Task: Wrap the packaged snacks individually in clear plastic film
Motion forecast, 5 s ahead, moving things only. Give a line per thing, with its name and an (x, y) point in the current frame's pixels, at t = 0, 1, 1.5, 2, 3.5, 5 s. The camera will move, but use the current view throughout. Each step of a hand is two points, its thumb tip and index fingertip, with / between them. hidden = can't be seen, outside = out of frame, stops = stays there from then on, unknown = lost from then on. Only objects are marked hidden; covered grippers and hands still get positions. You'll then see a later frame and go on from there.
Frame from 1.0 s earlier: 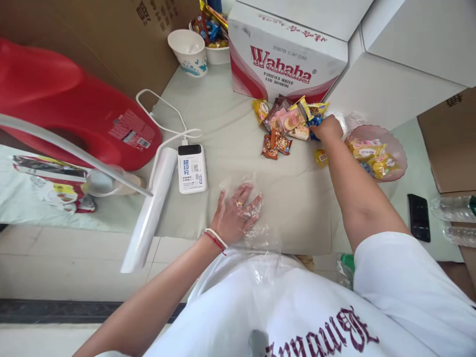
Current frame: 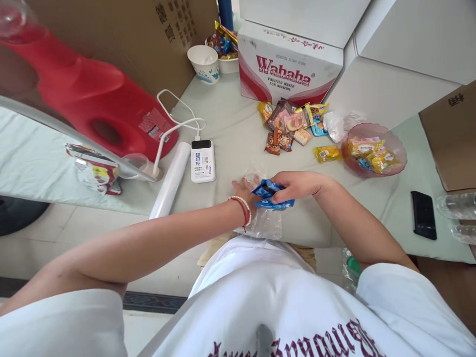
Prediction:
blue snack packets: (271, 194) (275, 174) (284, 185) (276, 187) (278, 193) (278, 193)
clear plastic film sheet: (262, 212) (285, 203) (277, 200) (277, 200) (277, 183) (280, 192)
left hand: (263, 201)/(267, 191) (266, 212)/(264, 182) (257, 204)/(252, 182) (251, 209)/(248, 186) (238, 175)/(239, 172) (250, 212)/(258, 216)
right hand: (272, 205)/(268, 204) (275, 179)/(275, 174) (286, 195)/(281, 182) (276, 194)/(282, 184) (306, 175)/(303, 174) (279, 160)/(270, 151)

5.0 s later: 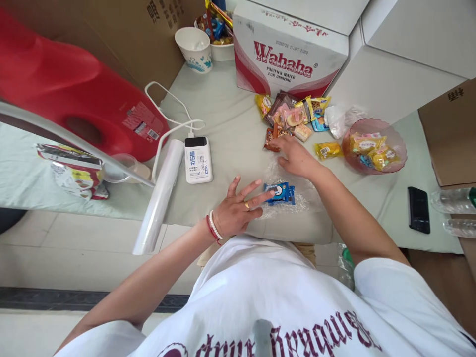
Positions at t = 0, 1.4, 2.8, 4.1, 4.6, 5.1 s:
blue snack packets: (280, 193) (280, 193) (280, 193) (368, 131) (374, 129) (374, 129)
clear plastic film sheet: (281, 192) (279, 185) (282, 193) (368, 131) (374, 129) (374, 129)
clear plastic film sheet: hidden hidden hidden hidden (333, 115) (311, 175)
left hand: (250, 214)/(258, 218) (257, 181)/(249, 172) (276, 190)/(269, 176) (241, 213)/(244, 203) (241, 215)/(246, 210) (265, 199)/(274, 200)
right hand: (280, 159)/(270, 149) (280, 165)/(276, 153) (306, 198)/(306, 194) (386, 117)/(384, 131) (334, 121)/(339, 128) (317, 176)/(317, 175)

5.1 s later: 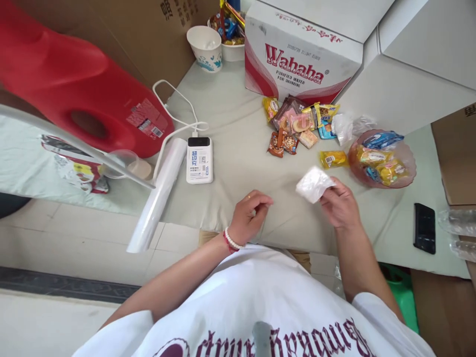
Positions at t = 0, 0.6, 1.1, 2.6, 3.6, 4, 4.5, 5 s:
clear plastic film sheet: (314, 184) (295, 204) (288, 197) (310, 195) (302, 177) (291, 190) (277, 192) (282, 195)
left hand: (264, 206)/(273, 208) (284, 208)/(283, 205) (282, 208)/(286, 209) (294, 210)/(293, 212) (291, 167)/(281, 176) (284, 180)/(277, 171) (273, 175)/(270, 171) (273, 198)/(282, 187)
right hand: (320, 187)/(320, 185) (299, 201)/(297, 201) (297, 204)/(292, 199) (300, 209)/(299, 216) (325, 183)/(317, 183) (299, 179)/(297, 182) (326, 198)/(326, 203) (291, 196)/(288, 200)

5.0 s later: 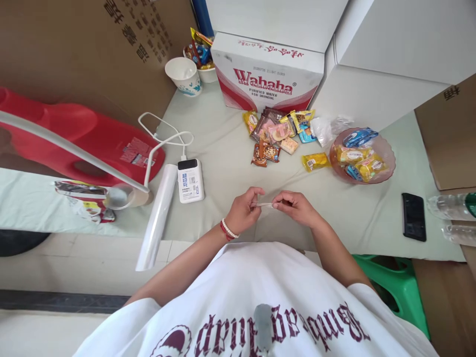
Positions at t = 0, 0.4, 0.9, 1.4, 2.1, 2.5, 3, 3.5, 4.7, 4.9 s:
pink snack packets: (276, 131) (276, 131) (276, 131) (276, 131) (276, 131) (276, 131) (276, 131) (276, 131) (273, 121) (267, 124)
clear plastic film sheet: (266, 205) (278, 214) (262, 193) (262, 205) (268, 191) (269, 188) (272, 197) (272, 196) (273, 202) (273, 202)
left hand: (258, 209)/(264, 198) (262, 206)/(259, 208) (244, 184)/(242, 192) (240, 190)/(226, 170) (244, 181)/(241, 189) (237, 190)/(232, 184) (238, 220)/(246, 218) (260, 205)/(262, 189) (253, 211)/(252, 192) (253, 211)/(252, 192)
right hand: (271, 206)/(272, 208) (293, 199)/(294, 202) (295, 201)/(296, 198) (288, 198)/(290, 198) (310, 191)/(313, 192) (307, 180)/(313, 183) (308, 187)/(310, 188) (298, 206)/(305, 193) (271, 131)/(265, 126) (268, 132)/(262, 129)

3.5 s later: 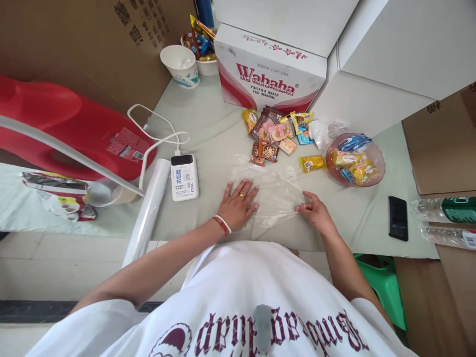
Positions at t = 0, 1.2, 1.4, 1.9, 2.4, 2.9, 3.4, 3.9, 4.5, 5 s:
pink snack packets: (275, 131) (274, 120) (267, 123) (267, 203) (269, 195) (268, 203) (268, 203) (273, 202) (265, 202) (265, 203)
clear plastic film sheet: (271, 195) (272, 201) (272, 201) (272, 201) (272, 201) (266, 204) (267, 194) (277, 199) (264, 198) (265, 198)
left hand: (257, 204)/(260, 189) (250, 211)/(250, 191) (250, 210)/(250, 191) (255, 215)/(247, 188) (255, 216)/(246, 188) (233, 243)/(240, 235) (230, 187)/(229, 187) (261, 205)/(267, 198) (252, 186)/(251, 184) (255, 196)/(251, 176)
right hand: (296, 206)/(302, 194) (271, 130)/(265, 125) (268, 131)/(262, 127) (273, 205)/(272, 198) (279, 201)/(276, 193) (288, 238)/(284, 233) (298, 192)/(298, 195) (271, 171)/(275, 160) (276, 201)/(270, 204) (274, 197)/(274, 187)

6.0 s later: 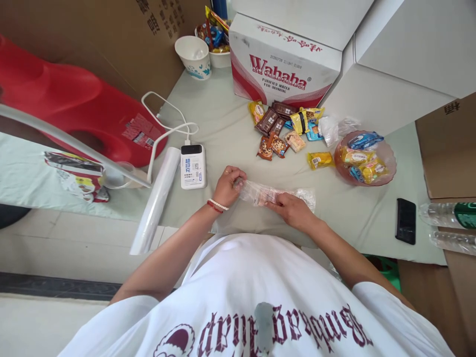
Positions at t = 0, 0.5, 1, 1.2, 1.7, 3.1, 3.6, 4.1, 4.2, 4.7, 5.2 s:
pink snack packets: (268, 198) (283, 193) (284, 196) (276, 195) (255, 208) hidden (379, 154) stops
clear plastic film sheet: (274, 196) (291, 195) (284, 196) (276, 193) (258, 203) hidden (379, 154) stops
clear plastic film sheet: hidden hidden hidden hidden hidden hidden hidden (325, 126) (326, 129) (322, 129) (282, 181)
left hand: (243, 182)/(246, 181) (276, 192)/(284, 192) (278, 193)/(271, 185) (274, 193)/(268, 183) (267, 199)/(269, 189) (243, 198)/(238, 195) (240, 203)/(233, 199) (216, 221)/(213, 223) (214, 221)/(210, 225) (224, 219)/(221, 222) (278, 188)/(273, 195)
right hand: (275, 207)/(267, 206) (280, 212)/(270, 203) (298, 200)/(297, 202) (285, 198)/(282, 200) (270, 203)/(265, 205) unknown

